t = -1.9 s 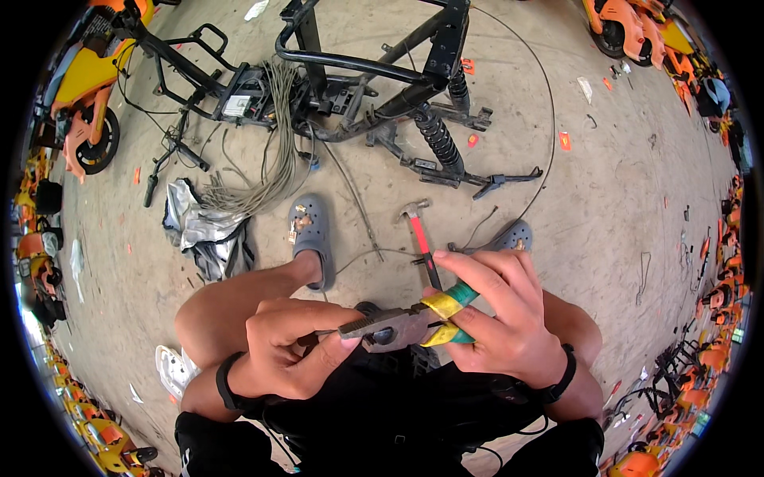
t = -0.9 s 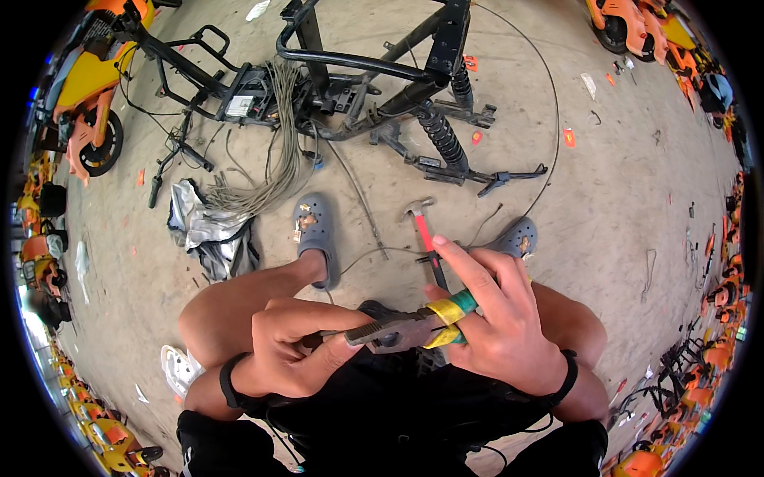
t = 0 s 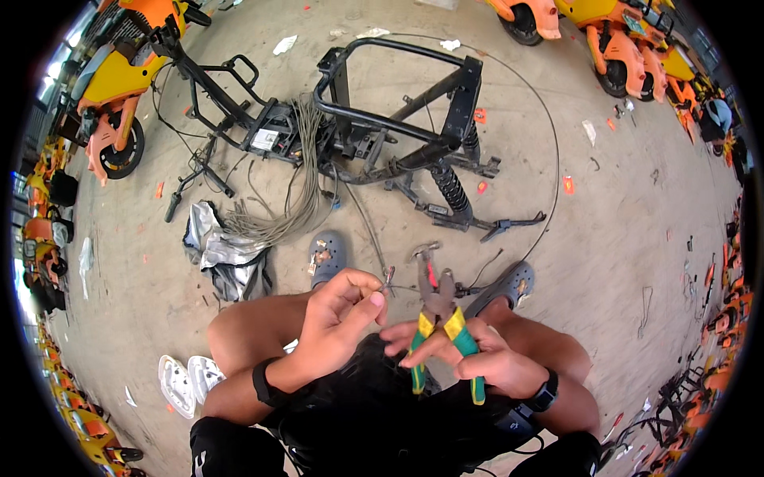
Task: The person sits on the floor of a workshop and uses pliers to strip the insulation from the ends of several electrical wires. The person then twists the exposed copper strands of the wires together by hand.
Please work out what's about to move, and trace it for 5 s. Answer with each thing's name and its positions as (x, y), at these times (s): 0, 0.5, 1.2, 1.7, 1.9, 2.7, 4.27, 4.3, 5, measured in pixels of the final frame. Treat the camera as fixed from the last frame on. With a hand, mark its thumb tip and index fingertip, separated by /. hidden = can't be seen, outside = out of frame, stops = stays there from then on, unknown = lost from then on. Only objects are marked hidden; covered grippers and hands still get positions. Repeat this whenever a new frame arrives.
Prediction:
pliers with green and yellow handles: (441, 322) (440, 313) (438, 305) (433, 313) (440, 310) (467, 275) (460, 289) (462, 291) (457, 310)
short piece of grey wire: (384, 286) (363, 287) (384, 295) (381, 314) (391, 315) hidden hidden hidden (406, 298)
left hand: (379, 299)/(382, 291) (394, 313)/(368, 309) (379, 313)/(395, 285) (380, 324)/(393, 303) (393, 322)/(403, 304) (434, 307)/(429, 281) (433, 289)/(431, 246) (430, 290)/(427, 250) (419, 317)/(407, 265)
right hand: (460, 379)/(409, 365) (440, 362)/(396, 328) (442, 330)/(446, 316) (435, 332)/(445, 321) (439, 337)/(441, 318) (456, 281)/(450, 274) (434, 313)/(433, 290) (434, 311)/(433, 290) (408, 337)/(407, 318)

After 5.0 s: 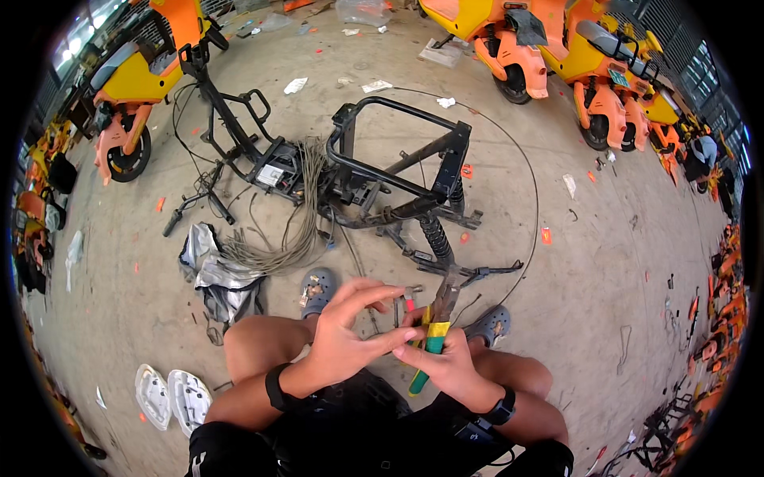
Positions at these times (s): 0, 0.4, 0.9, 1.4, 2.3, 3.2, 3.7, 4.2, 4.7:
pliers with green and yellow handles: (437, 330) (449, 331) (438, 343) (416, 349) (421, 359) (417, 369) (417, 371) (467, 330) (425, 367)
short piece of grey wire: (396, 316) (383, 332) (381, 334) (375, 341) (361, 354) hidden hidden (382, 362) (370, 358)
left hand: (406, 332)/(398, 289) (406, 341)/(402, 294) (400, 347)/(399, 307) (384, 346)/(393, 326) (379, 359)/(393, 342) (381, 360)/(383, 350) (387, 363)/(385, 357) (384, 368)/(387, 355) (379, 363)/(381, 352)
right hand: (395, 352)/(395, 336) (402, 350)/(403, 336) (400, 351)/(403, 339) (420, 362)/(421, 345) (437, 364)/(430, 342) (424, 381)/(439, 364) (425, 381)/(439, 366) (450, 345)/(469, 341) (426, 378)/(442, 363)

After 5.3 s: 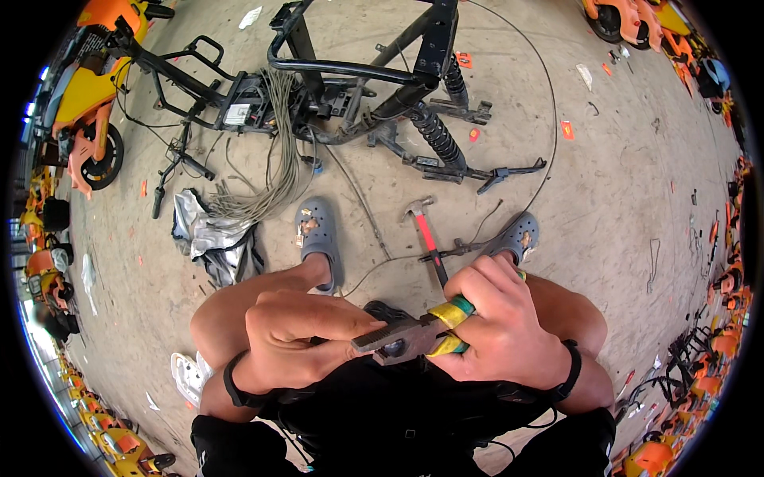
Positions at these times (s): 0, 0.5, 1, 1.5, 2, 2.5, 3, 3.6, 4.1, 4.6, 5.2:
pliers with green and yellow handles: (429, 334) (428, 320) (489, 274) (427, 314) (425, 319) (481, 287) (429, 314) (423, 319) (419, 321) (416, 320) (410, 323)
short piece of grey wire: (362, 331) (368, 328) (362, 314) (371, 319) (369, 325) (352, 306) (326, 329) (355, 331) (357, 333) (324, 332) (333, 328)
left hand: (373, 343)/(370, 329) (371, 336)/(364, 321) (369, 328)/(366, 307) (374, 328)/(367, 310) (372, 335)/(363, 322) (366, 320)/(370, 289) (378, 331)/(380, 311) (369, 329)/(371, 310) (366, 326)/(367, 310) (364, 318)/(367, 307) (362, 328)/(359, 309)
right hand: (440, 350)/(454, 326) (440, 336)/(457, 320) (471, 297)/(487, 289) (432, 336)/(454, 319) (433, 334)/(450, 323) (451, 302)/(470, 302) (433, 320)/(419, 287) (425, 326)/(417, 293) (424, 336)/(436, 314) (427, 340)/(449, 325) (417, 346)/(434, 327)

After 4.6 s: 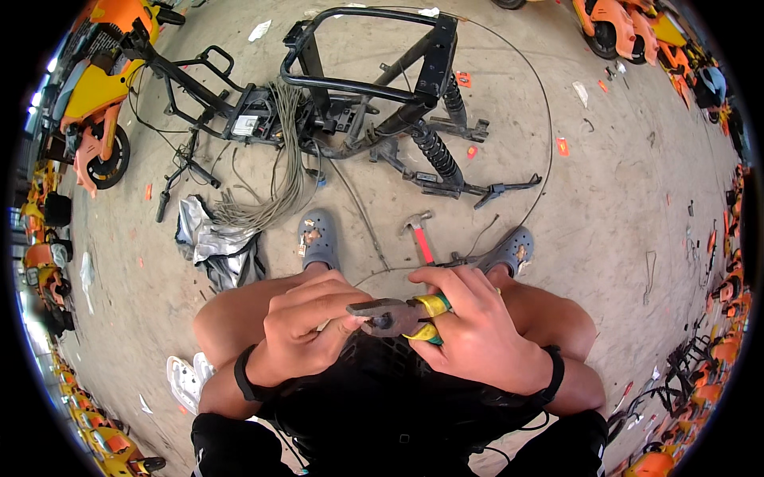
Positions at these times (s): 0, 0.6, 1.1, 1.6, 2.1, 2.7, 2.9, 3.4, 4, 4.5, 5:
pliers with green and yellow handles: (413, 318) (407, 322) (409, 311) (405, 305) (435, 306) (432, 311) (431, 312) (428, 311) (422, 310) (434, 306) (439, 258)
short piece of grey wire: (327, 324) (336, 321) (343, 318) (322, 309) (319, 315) (315, 322) (317, 321) (317, 319) (326, 313) (352, 303) (399, 348)
left hand: (365, 312)/(368, 302) (363, 321)/(361, 305) (394, 341)/(390, 287) (370, 323)/(368, 281) (354, 314)/(378, 262) (356, 316)/(361, 296) (356, 317)/(356, 300) (353, 319)/(354, 301) (353, 313)/(352, 300) (356, 306)/(357, 296) (391, 350)/(406, 345)
right hand: (423, 338)/(444, 324) (413, 345)/(430, 326) (415, 336)/(427, 317) (422, 332)/(426, 313) (450, 318)/(450, 305) (445, 318)/(444, 305) (444, 320)/(441, 303) (444, 318)/(440, 303) (454, 323)/(439, 305) (451, 330)/(424, 297) (410, 328)/(414, 253)

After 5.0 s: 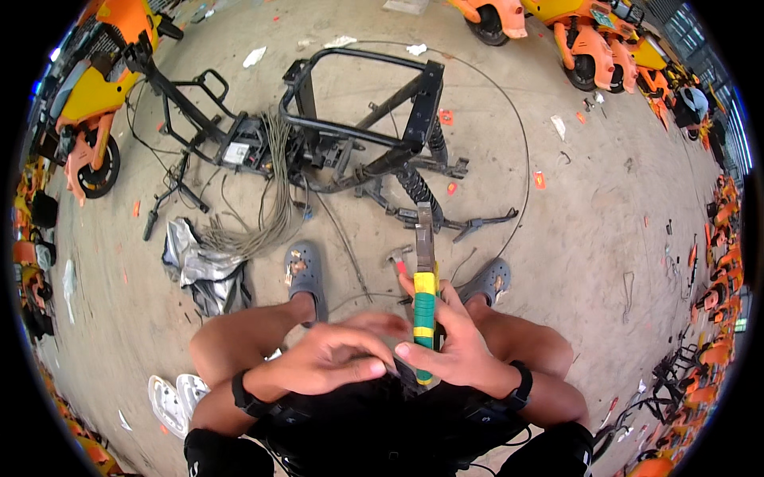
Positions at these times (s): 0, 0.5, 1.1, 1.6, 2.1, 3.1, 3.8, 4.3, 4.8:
pliers with green and yellow handles: (424, 290) (387, 270) (404, 281) (390, 329) (385, 334) (385, 338) (381, 341) stops
short piece of grey wire: (389, 368) (394, 374) (347, 304) (331, 320) (323, 324) (325, 333) (323, 332) (315, 331) (303, 328)
left hand: (382, 370)/(396, 366) (381, 377)/(397, 372) (344, 313)/(348, 305) (332, 323)/(331, 315) (322, 326)/(322, 317) (324, 331)/(327, 323) stops
right hand: (398, 351)/(402, 285) (388, 309)/(378, 298) (404, 341)/(398, 322) (415, 361)/(401, 343) (416, 364)/(400, 345) (419, 363)/(405, 344) (415, 367)/(402, 347) stops

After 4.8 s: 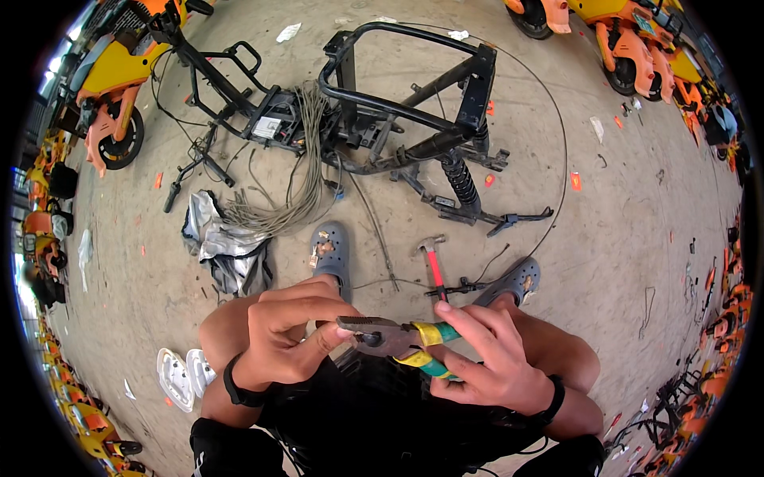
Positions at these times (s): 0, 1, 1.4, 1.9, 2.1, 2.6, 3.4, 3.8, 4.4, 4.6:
short piece of grey wire: (334, 323) (357, 318) (356, 321) (355, 323) (356, 324) (355, 325) (353, 322) (358, 327) stops
left hand: (353, 330)/(356, 320) (352, 321)/(358, 304) (354, 317)/(355, 305) (351, 321)/(355, 308) (351, 322)/(354, 309) (351, 322)/(357, 310) (354, 321)/(358, 311) (357, 324)/(362, 315) stops
right hand: (442, 369)/(440, 350) (444, 383)/(426, 352) (437, 377)/(422, 348) (438, 377)/(423, 349) (440, 376)/(423, 350) (440, 375)/(428, 350) (431, 379)/(430, 353) (425, 384)/(425, 352) (425, 394)/(428, 355) (446, 386)/(422, 357)

